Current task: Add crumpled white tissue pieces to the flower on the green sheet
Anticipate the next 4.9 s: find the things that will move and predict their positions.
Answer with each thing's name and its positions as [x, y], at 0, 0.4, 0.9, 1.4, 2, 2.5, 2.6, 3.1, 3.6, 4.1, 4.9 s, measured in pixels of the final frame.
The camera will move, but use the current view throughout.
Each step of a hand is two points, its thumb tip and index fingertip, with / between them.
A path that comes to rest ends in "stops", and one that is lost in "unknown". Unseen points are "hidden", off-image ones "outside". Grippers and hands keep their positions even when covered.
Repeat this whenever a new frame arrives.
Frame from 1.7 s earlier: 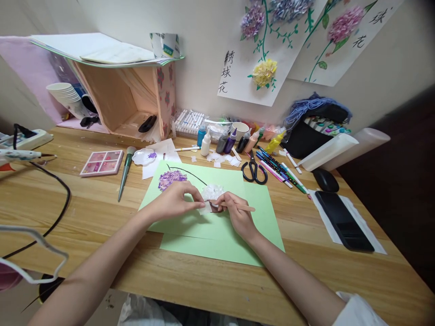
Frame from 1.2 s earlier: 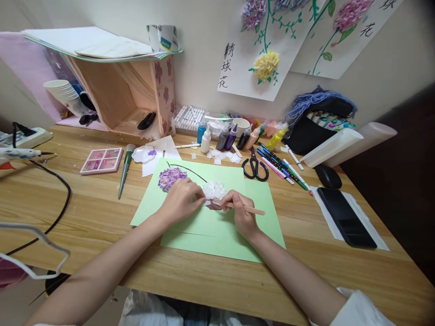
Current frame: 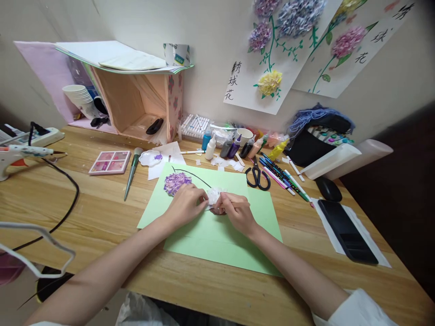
wooden craft stick: [232, 204] [231, 204] hidden hidden [261, 206] [258, 206] [259, 205] [258, 209] [238, 206] [252, 210] [242, 213]
white tissue piece: hidden hidden hidden hidden hidden hidden [223, 160] [214, 193] [215, 201] [212, 194] [221, 216]
left hand: [207, 201]/[207, 203] [206, 200]/[206, 202] [207, 200]/[207, 202] [206, 200]/[207, 202] [199, 165]/[201, 166] [220, 166]/[219, 167] [221, 164]/[219, 164] [213, 190]/[208, 183] [215, 202]/[215, 193] [210, 189]/[206, 192] [220, 214]/[219, 217]
right hand: [221, 193]/[217, 212] [220, 192]/[216, 209] [215, 186]/[214, 205] [216, 189]/[213, 207] [258, 192]/[250, 209] [256, 191]/[246, 208] [257, 191]/[246, 208] [246, 197]/[241, 204] [221, 200]/[231, 203] [251, 200]/[233, 200] [231, 202]/[221, 216]

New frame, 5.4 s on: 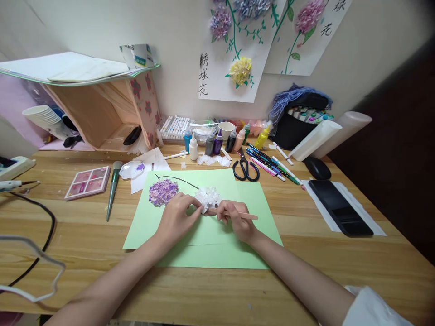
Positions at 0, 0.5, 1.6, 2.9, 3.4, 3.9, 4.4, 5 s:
wooden craft stick: [237, 215] [229, 213] [226, 210] [247, 202] [251, 199] [237, 207] [251, 199] [243, 206]
white tissue piece: [205, 209] [207, 207] [201, 201] hidden hidden hidden hidden hidden
white tissue piece: hidden hidden hidden [213, 159] [207, 162] [216, 198] [201, 191] [200, 191]
left hand: [200, 208]/[201, 211] [202, 206]/[202, 210] [193, 197]/[194, 201] [209, 162]/[211, 165] [207, 161]/[208, 166] [214, 199]/[212, 198] [199, 189]/[197, 192] [197, 189]/[196, 191]
right hand: [228, 202]/[219, 222] [219, 202]/[215, 220] [217, 199]/[216, 218] [245, 188]/[232, 207] [243, 183]/[232, 187] [219, 200]/[226, 203] [249, 185]/[234, 208] [234, 192]/[230, 215]

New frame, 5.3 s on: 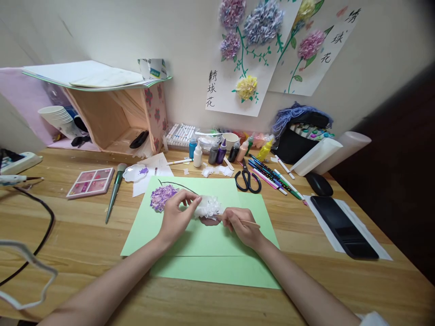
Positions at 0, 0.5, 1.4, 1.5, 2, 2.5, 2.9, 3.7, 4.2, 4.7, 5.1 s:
wooden craft stick: [241, 221] [238, 208] [243, 214] [242, 215] [243, 209] [252, 213] [245, 220] [243, 211] stops
white tissue piece: [203, 201] [222, 254] [222, 254] [223, 255] [223, 229] [219, 217] [219, 216] [217, 214] stops
left hand: [201, 200]/[200, 204] [220, 251]/[218, 253] [220, 250]/[219, 253] [221, 250]/[219, 253] [220, 230]/[218, 233] [216, 215]/[214, 216] [216, 213]/[213, 214] stops
right hand: [228, 210]/[226, 229] [228, 196]/[225, 215] [235, 200]/[231, 222] [233, 201]/[229, 222] [233, 196]/[226, 215] [249, 195]/[239, 222] [235, 204]/[232, 227] [233, 197]/[233, 220] [235, 200]/[232, 225] [233, 197]/[231, 220] [233, 200]/[231, 224]

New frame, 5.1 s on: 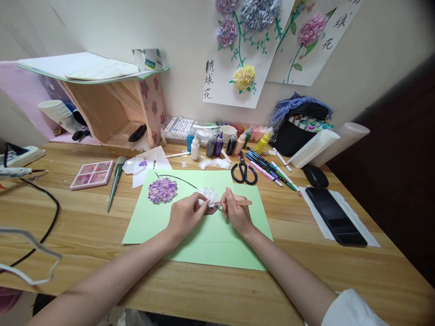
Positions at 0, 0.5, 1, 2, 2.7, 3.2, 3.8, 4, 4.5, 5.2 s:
wooden craft stick: [234, 203] [244, 198] [245, 197] [242, 195] [236, 202] [237, 201] [242, 200] stops
white tissue piece: hidden [203, 165] [207, 156] [221, 205] [217, 202] [218, 203] stops
left hand: [207, 202]/[205, 204] [202, 165]/[199, 165] [208, 154]/[206, 159] [216, 208]/[214, 204] [213, 202]/[212, 205] [218, 210]/[215, 214] [216, 207]/[212, 212] stops
right hand: [227, 190]/[225, 213] [244, 182]/[233, 203] [245, 182]/[233, 201] [224, 201]/[234, 200] [220, 212]/[229, 208] [222, 208]/[230, 205] [245, 183]/[241, 210] [239, 186]/[238, 212] [236, 189]/[236, 213] [238, 189]/[239, 214]

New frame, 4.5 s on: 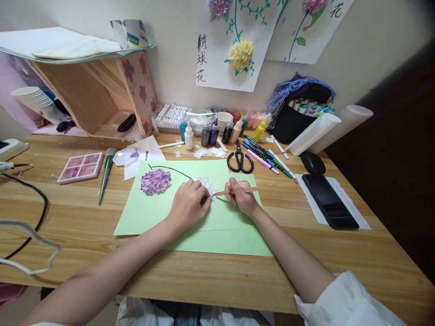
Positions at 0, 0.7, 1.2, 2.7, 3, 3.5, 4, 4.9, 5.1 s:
wooden craft stick: [236, 191] [237, 192] [235, 187] [246, 180] [249, 179] [249, 177] [253, 174] [244, 171] [245, 178]
white tissue piece: hidden hidden hidden hidden hidden [217, 148] [219, 151] [223, 166] [224, 170]
left hand: [209, 196]/[206, 199] [209, 194]/[206, 199] [209, 193]/[207, 198] [208, 160]/[206, 162] [221, 154]/[219, 151] [215, 144]/[215, 147] [219, 153]/[215, 153] [223, 168]/[219, 159] [225, 171]/[222, 161]
right hand: [230, 178]/[230, 202] [232, 177]/[234, 203] [233, 172]/[232, 197] [250, 165]/[244, 187] [253, 164]/[245, 184] [256, 163]/[244, 183] [252, 161]/[243, 170] [230, 170]/[237, 172] [228, 171]/[237, 176]

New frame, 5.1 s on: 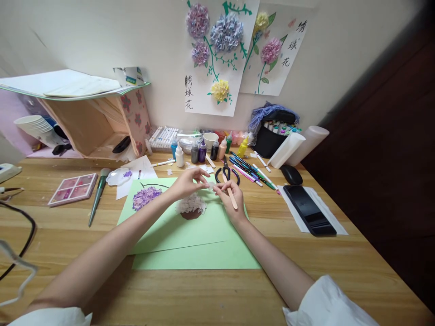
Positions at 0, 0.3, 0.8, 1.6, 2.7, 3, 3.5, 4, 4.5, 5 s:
wooden craft stick: [230, 192] [231, 193] [229, 192] [226, 194] [223, 203] [223, 203] [226, 207] [222, 214] [220, 213] [218, 204]
white tissue piece: [211, 186] [212, 185] [206, 183] [208, 193] [202, 212] [203, 209] [202, 212] [200, 211] stops
white tissue piece: hidden hidden [218, 189] hidden [205, 185] stops
left hand: [211, 186]/[209, 177] [213, 186]/[209, 177] [203, 182]/[197, 175] [207, 191]/[206, 191] [198, 215]/[199, 219] [199, 210]/[198, 214] [197, 208]/[196, 212] stops
right hand: [215, 187]/[223, 191] [215, 187]/[224, 191] [217, 189]/[223, 191] [212, 193]/[220, 194] [215, 192]/[214, 212] [216, 191]/[214, 211] [220, 195]/[218, 217] [214, 203]/[214, 222] [211, 202]/[212, 220] [211, 191]/[211, 213]

